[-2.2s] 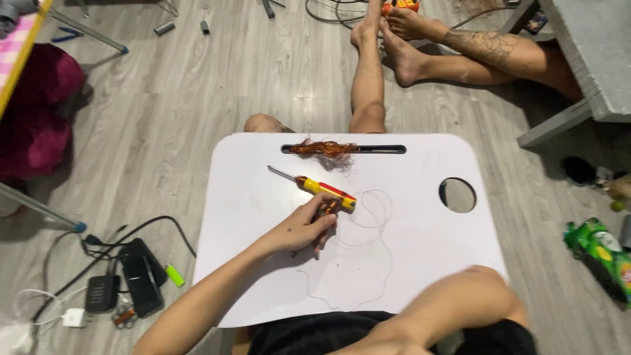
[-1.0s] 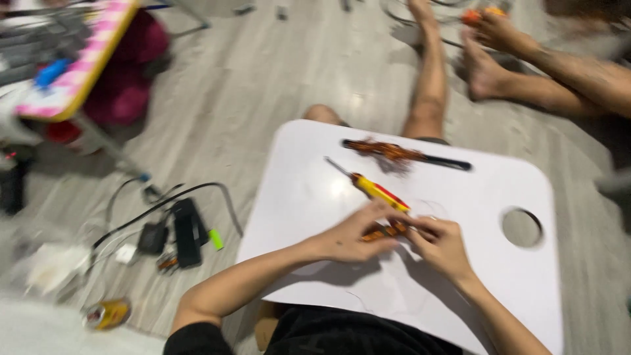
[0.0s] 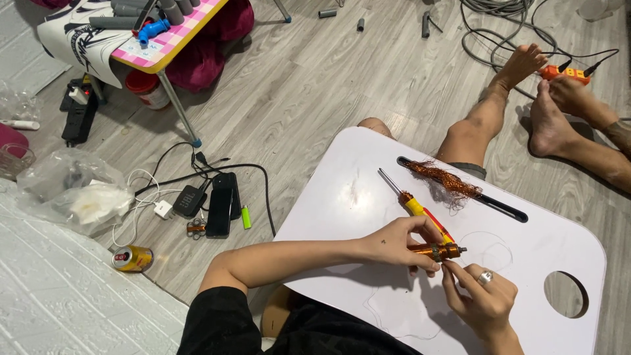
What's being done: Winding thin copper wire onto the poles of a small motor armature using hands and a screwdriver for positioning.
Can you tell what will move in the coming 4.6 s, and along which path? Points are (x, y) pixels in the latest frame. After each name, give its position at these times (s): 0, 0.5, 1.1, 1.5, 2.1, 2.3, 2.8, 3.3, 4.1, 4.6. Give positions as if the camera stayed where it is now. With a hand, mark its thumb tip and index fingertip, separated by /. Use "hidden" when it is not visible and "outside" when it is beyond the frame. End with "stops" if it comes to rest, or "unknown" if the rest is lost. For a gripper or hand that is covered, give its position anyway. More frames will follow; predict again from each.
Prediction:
small copper-wound motor armature: (436, 251) (436, 259) (424, 265) (434, 244) (421, 251) (429, 236) (421, 285) (431, 245) (421, 280) (439, 259)
thin copper wire strand: (444, 264) (458, 273) (444, 263) (437, 262) (438, 265) (444, 264) (443, 269) (442, 269) (447, 270) (447, 271)
left hand: (430, 269)/(436, 241) (429, 274)/(442, 257) (420, 278)/(439, 254) (433, 251)/(447, 217) (428, 267)/(437, 265) (432, 247)/(445, 244) (417, 296)/(434, 275) (432, 247)/(446, 226) (417, 290)/(430, 282) (431, 262)/(450, 228)

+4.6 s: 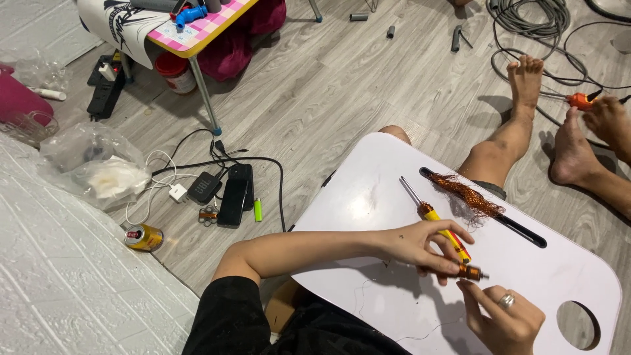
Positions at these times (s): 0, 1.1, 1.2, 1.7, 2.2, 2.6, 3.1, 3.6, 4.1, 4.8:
small copper-wound motor armature: (458, 270) hidden hidden (443, 259) (443, 261) (449, 265) (434, 301) (447, 262) (455, 276) (449, 273)
thin copper wire strand: (459, 284) (500, 314) (504, 317) (477, 296) (455, 280) (451, 285) (454, 286) (427, 307) (434, 316) (435, 319)
left hand: (451, 272)/(471, 241) (449, 270)/(446, 270) (448, 270)/(449, 268) (448, 276)/(449, 267) (448, 272)/(454, 275) (452, 270)/(468, 262) (433, 308)/(455, 279) (447, 272)/(453, 269) (450, 287)/(460, 280) (447, 291)/(459, 278)
right hand: (471, 288)/(469, 287) (400, 279)/(401, 241) (368, 272)/(367, 237) (443, 279)/(438, 264) (462, 290)/(461, 282) (459, 292)/(457, 287) (463, 291)/(468, 285) (469, 290)/(476, 284) (471, 297)/(467, 285) (466, 293)/(467, 286)

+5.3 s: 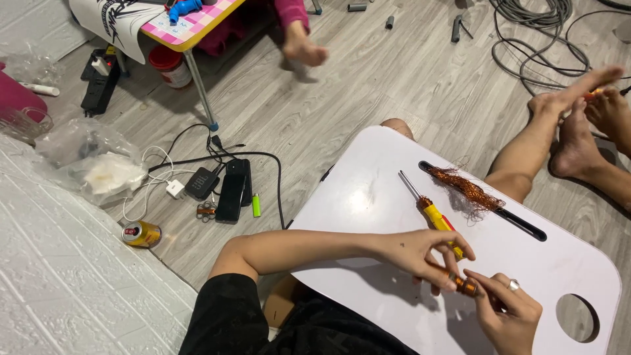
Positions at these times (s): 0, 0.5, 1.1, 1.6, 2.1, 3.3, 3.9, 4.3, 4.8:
small copper-wound motor armature: (454, 281) (439, 283) (455, 269) (454, 279) (437, 278) (438, 286) (453, 256) (454, 279) (448, 286)
thin copper wire strand: (466, 275) (460, 284) (463, 282) (470, 290) (447, 284) (452, 289) (449, 273) (471, 286) (455, 277)
left hand: (447, 287)/(470, 257) (437, 295)/(448, 282) (452, 273)/(461, 251) (445, 286)/(452, 264) (438, 292)/(447, 281) (434, 298)/(450, 287) (455, 256)/(460, 253) (454, 283)/(464, 262) (449, 296)/(456, 274)
right hand: (473, 288)/(470, 275) (463, 283)/(470, 284) (467, 288)/(464, 280) (467, 290)/(464, 281) (454, 286)/(461, 285) (453, 294)/(462, 296) (457, 287)/(450, 276) (465, 287)/(469, 290) (447, 279)/(459, 278)

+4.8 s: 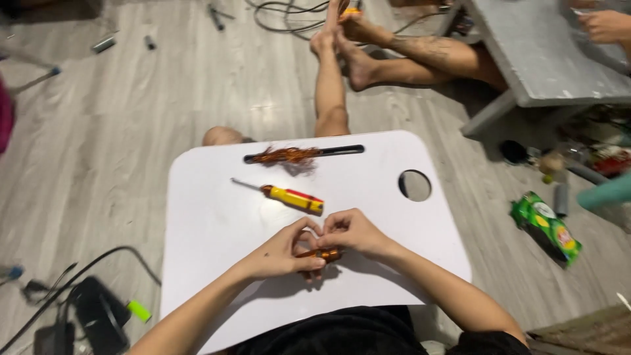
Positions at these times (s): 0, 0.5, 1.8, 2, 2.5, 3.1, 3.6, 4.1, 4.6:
small copper-wound motor armature: (319, 254) (307, 250) (288, 230) (296, 230) (302, 238) (294, 231) (273, 218) (256, 210) (237, 206)
thin copper wire strand: (320, 242) (314, 240) (317, 236) (315, 236) (317, 235) (311, 253) (301, 268) (310, 269) (306, 249)
left hand: (322, 263)/(321, 238) (321, 257)/(326, 238) (291, 222)/(293, 219) (301, 231)/(299, 221) (315, 250)/(307, 223) (304, 234)/(299, 208) (275, 205)/(273, 188) (255, 196)/(246, 181) (237, 192)/(224, 177)
right hand: (315, 249)/(324, 240) (313, 243)/(323, 240) (321, 236)/(320, 228) (318, 236)/(316, 233) (318, 237)/(319, 237) (313, 252)/(315, 255) (309, 276)/(306, 282) (320, 275)/(318, 281) (351, 278)/(346, 291)

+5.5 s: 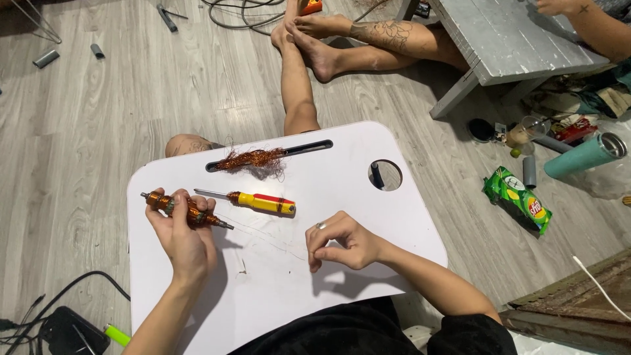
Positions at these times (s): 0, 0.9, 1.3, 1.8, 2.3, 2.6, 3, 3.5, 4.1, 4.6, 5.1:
small copper-wound motor armature: (185, 210) (186, 206) (193, 205) (205, 207) (222, 218) (211, 208) (188, 201) (184, 198) (214, 200) (244, 224) (250, 224)
thin copper wire strand: (276, 242) (286, 239) (293, 234) (305, 189) (322, 170) (309, 180) (300, 226) (311, 198) (323, 170) (330, 191) (309, 211)
left hand: (178, 198)/(161, 190) (182, 190)/(165, 183) (186, 190)/(173, 181) (192, 190)/(189, 178) (215, 197)/(219, 181) (198, 194)/(196, 179) (166, 188)/(161, 188) (169, 186)/(163, 189) (209, 184)/(202, 176) (251, 212)/(257, 190) (261, 221)/(266, 205)
right hand: (314, 254)/(316, 266) (319, 232)/(316, 243) (326, 230)/(322, 241) (327, 191)/(320, 197) (346, 169)/(338, 172) (335, 179)/(328, 182) (331, 215)/(328, 227) (327, 203)/(320, 212) (350, 168)/(344, 172) (352, 169)/(348, 170) (303, 226)/(299, 186)

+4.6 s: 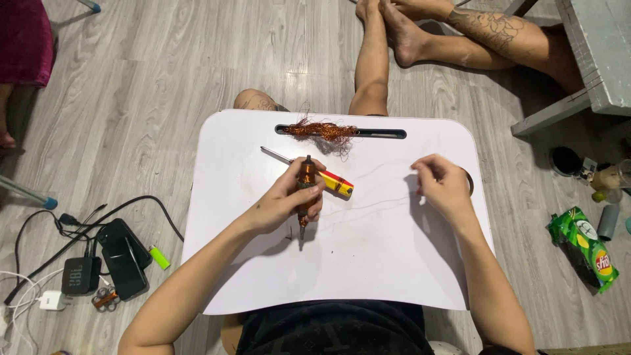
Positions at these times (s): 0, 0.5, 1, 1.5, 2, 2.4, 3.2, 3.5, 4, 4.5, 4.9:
small copper-wound motor armature: (305, 194) (308, 196) (330, 208) (319, 205) (320, 199) (326, 209) (321, 198) (326, 210) (325, 212) (329, 228) (333, 211)
thin copper wire strand: (389, 182) (368, 198) (340, 217) (340, 222) (343, 215) (350, 213) (341, 211) (352, 208) (344, 218) (348, 214) (349, 215)
left hand: (316, 184)/(324, 164) (319, 195)/(327, 181) (335, 217)/(344, 194) (334, 217)/(329, 190) (331, 208)/(321, 189) (338, 222)/(334, 201) (334, 209)/(332, 184) (335, 222)/(335, 187) (333, 228)/(332, 206) (331, 247)/(339, 205) (338, 223)/(344, 202)
right hand: (421, 166)/(415, 166) (361, 211)/(371, 170) (343, 219)/(339, 214) (347, 225)/(339, 224) (352, 217)/(346, 219) (352, 214)/(345, 218) (351, 214)/(346, 217) (351, 209)/(348, 209) (351, 215)/(345, 215) (356, 220)/(348, 213) (353, 214)/(352, 216)

